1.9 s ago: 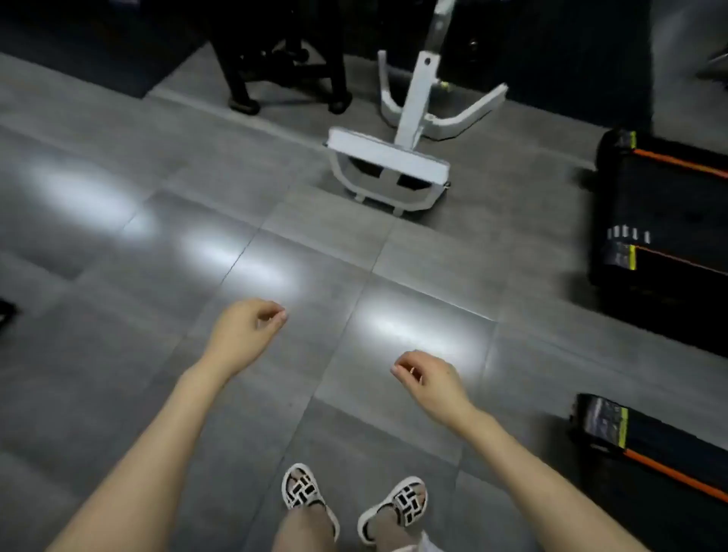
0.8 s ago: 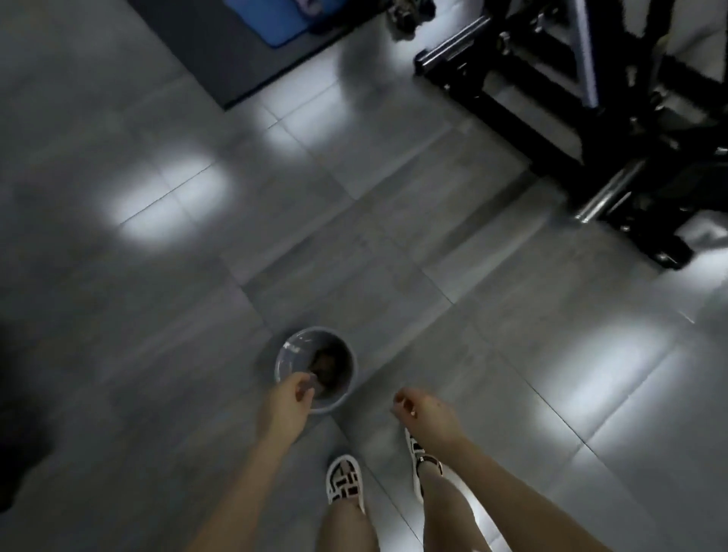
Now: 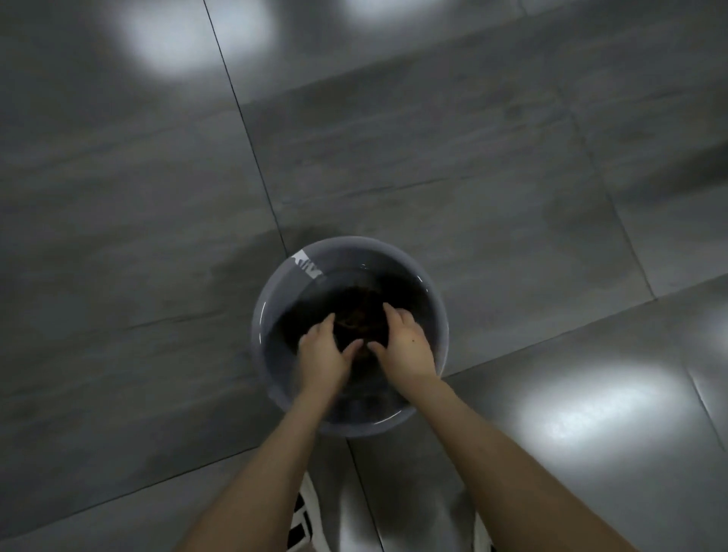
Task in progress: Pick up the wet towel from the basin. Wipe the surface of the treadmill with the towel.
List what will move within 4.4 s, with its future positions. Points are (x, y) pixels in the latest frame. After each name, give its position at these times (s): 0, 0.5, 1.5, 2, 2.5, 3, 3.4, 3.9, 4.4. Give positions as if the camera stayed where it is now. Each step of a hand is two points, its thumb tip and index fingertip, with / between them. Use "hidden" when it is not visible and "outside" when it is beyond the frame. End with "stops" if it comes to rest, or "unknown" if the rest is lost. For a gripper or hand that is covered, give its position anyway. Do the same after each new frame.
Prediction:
brown wet towel: (359, 321) (354, 360) (349, 349) (348, 348) (358, 375) (160, 363) hidden hidden hidden
left hand: (360, 340)/(332, 317) (330, 314)/(340, 326) (324, 322)/(341, 325) (319, 326)/(338, 335) (331, 323)/(335, 325) unknown
right hand: (370, 338)/(386, 299) (355, 343)/(346, 352) (352, 326)/(338, 350) (348, 327)/(343, 356) (342, 364)/(352, 354) unknown

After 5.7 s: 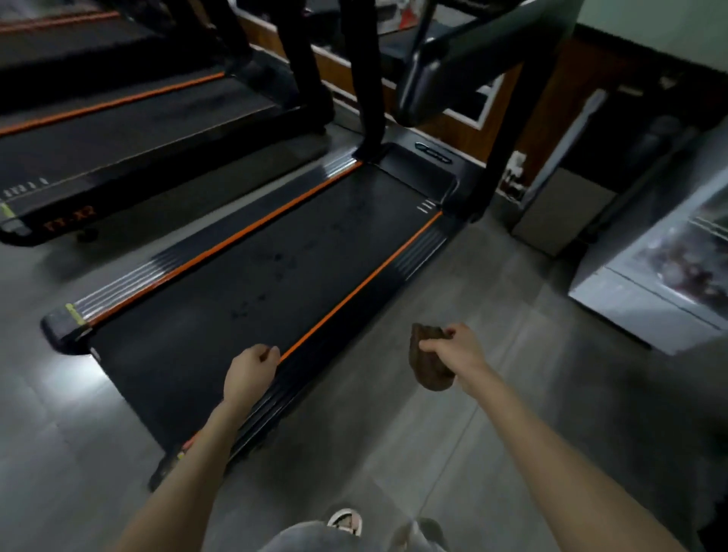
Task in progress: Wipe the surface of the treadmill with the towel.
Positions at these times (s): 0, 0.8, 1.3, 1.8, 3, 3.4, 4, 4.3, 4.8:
brown wet towel: (430, 357) (409, 260) (382, 245) (400, 208) (406, 193) (407, 197) (392, 185) (393, 197) (387, 193)
left hand: (275, 348)/(273, 368) (353, 326)/(358, 336) (341, 292)/(338, 297) (367, 239)/(363, 242) (382, 212)/(375, 206) (385, 205)/(377, 199) (387, 204)/(377, 200) (387, 204)/(377, 200) (374, 196)/(364, 192)
right hand: (418, 341)/(433, 338) (399, 261)/(397, 251) (376, 244)/(377, 236) (397, 206)/(397, 199) (403, 197)/(401, 191) (408, 203)/(403, 198) (392, 189)/(387, 184) (397, 204)/(390, 201) (392, 199)/(385, 196)

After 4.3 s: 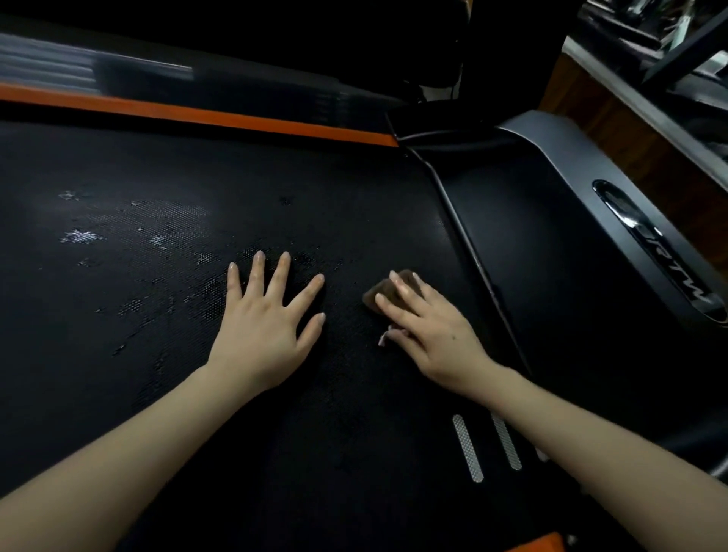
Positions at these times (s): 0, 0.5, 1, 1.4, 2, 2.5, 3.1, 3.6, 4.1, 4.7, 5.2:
brown wet towel: (392, 294) (387, 267) (370, 225) (364, 202) (400, 163) (404, 164) (406, 310) (418, 428) (419, 450) (378, 361) (348, 295)
left hand: (325, 313)/(320, 267) (321, 246)/(309, 213) (318, 249)/(308, 214) (318, 249)/(308, 216) (320, 248)/(306, 216) (319, 252)/(307, 216) (318, 255)/(308, 220) (302, 379)/(301, 323) (305, 378)/(301, 322) (287, 363)/(284, 316) (256, 342)/(253, 293)
right hand: (387, 330)/(378, 299) (386, 297)/(375, 272) (370, 247)/(363, 224) (359, 217)/(355, 190) (392, 169)/(394, 155) (399, 175)/(398, 157) (403, 351)/(394, 321) (415, 487)/(393, 432) (413, 513)/(386, 454) (375, 399)/(358, 362) (344, 323)/(332, 293)

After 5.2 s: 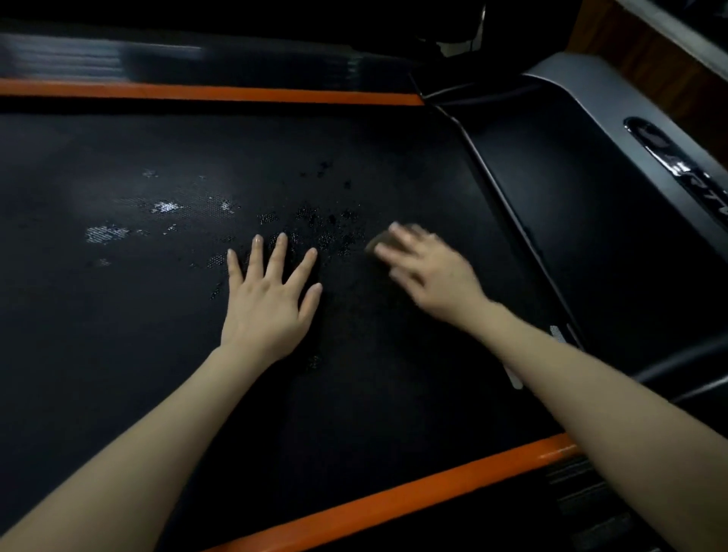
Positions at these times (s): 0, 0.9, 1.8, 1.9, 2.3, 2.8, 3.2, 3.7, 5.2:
brown wet towel: (391, 242) (377, 190) (389, 145) (324, 161) (363, 136) (339, 124) (368, 117) (365, 113) (395, 314)
left hand: (319, 283)/(309, 247) (319, 281)/(311, 254) (263, 222)/(250, 192) (263, 222)/(250, 193) (262, 221)/(250, 192) (263, 221)/(250, 192) (262, 220)/(250, 192) (262, 223)/(250, 196) (230, 308)/(230, 267)
right hand: (390, 266)/(377, 242) (371, 207)/(363, 188) (372, 156)/(374, 139) (312, 183)/(308, 162) (345, 151)/(345, 133) (321, 138)/(321, 120) (359, 128)/(362, 112) (355, 125)/(354, 106) (375, 344)/(373, 310)

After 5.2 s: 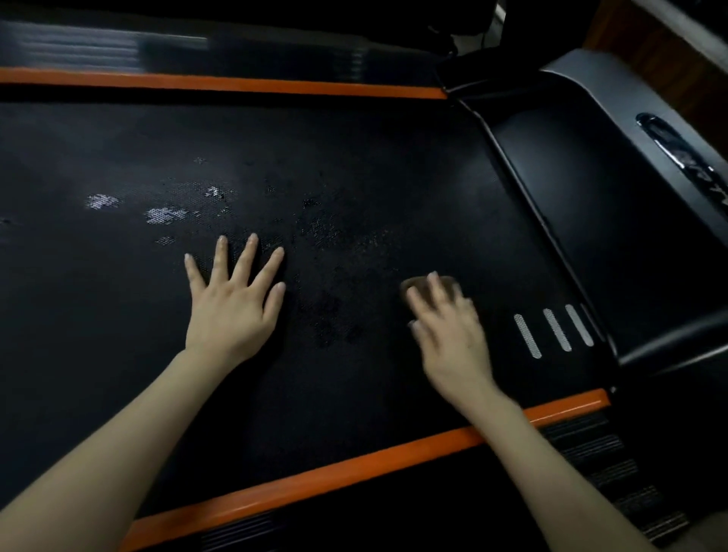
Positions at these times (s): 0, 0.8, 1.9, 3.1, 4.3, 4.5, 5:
brown wet towel: (429, 291) (385, 365) (347, 222) (271, 174) (253, 107) (310, 106) (312, 158)
left hand: (283, 283)/(278, 248) (280, 283)/(277, 247) (232, 260)/(219, 229) (216, 229)/(213, 207) (216, 231)/(213, 211) (217, 232)/(216, 212) (215, 227)/(213, 197)
right hand: (413, 317)/(408, 288) (396, 406)/(367, 372) (343, 240)/(328, 219) (269, 197)/(260, 179) (254, 118)/(242, 101) (298, 116)/(300, 100) (305, 181)/(294, 162)

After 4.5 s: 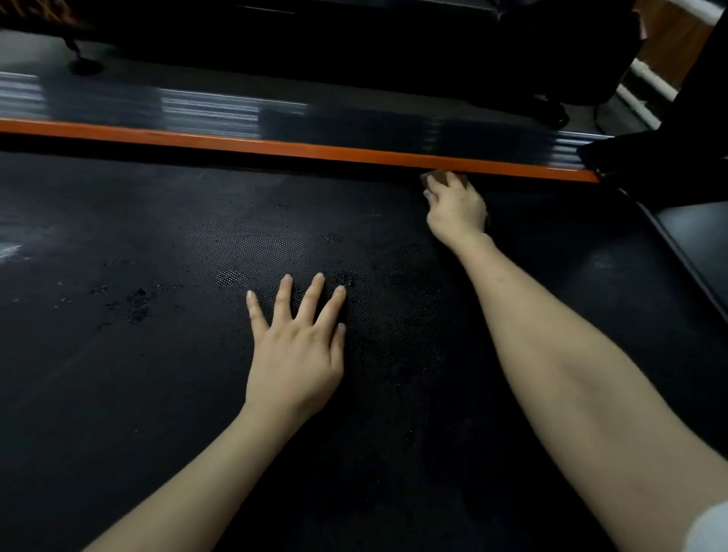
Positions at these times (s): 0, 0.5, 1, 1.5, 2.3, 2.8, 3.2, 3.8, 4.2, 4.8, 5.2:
brown wet towel: (444, 182) (449, 244) (398, 371) (411, 467) (312, 512) (287, 417) (270, 324) (309, 401) (319, 266) (268, 299) (299, 206)
left hand: (343, 325)/(338, 295) (340, 318)/(340, 280) (279, 385)/(278, 337) (267, 393)/(272, 341) (219, 363)/(215, 316) (213, 366)/(216, 316) (208, 366)/(217, 315) (210, 368)/(219, 318) (214, 294)/(207, 257) stops
right hand: (429, 191)/(431, 174) (438, 269)/(426, 245) (400, 426)/(374, 388) (410, 532)/(383, 476) (350, 547)/(294, 530) (311, 453)/(270, 432) (268, 362)/(254, 334) (328, 442)/(287, 421) (313, 293)/(302, 271) (275, 331)/(250, 316) (290, 231)/(281, 212)

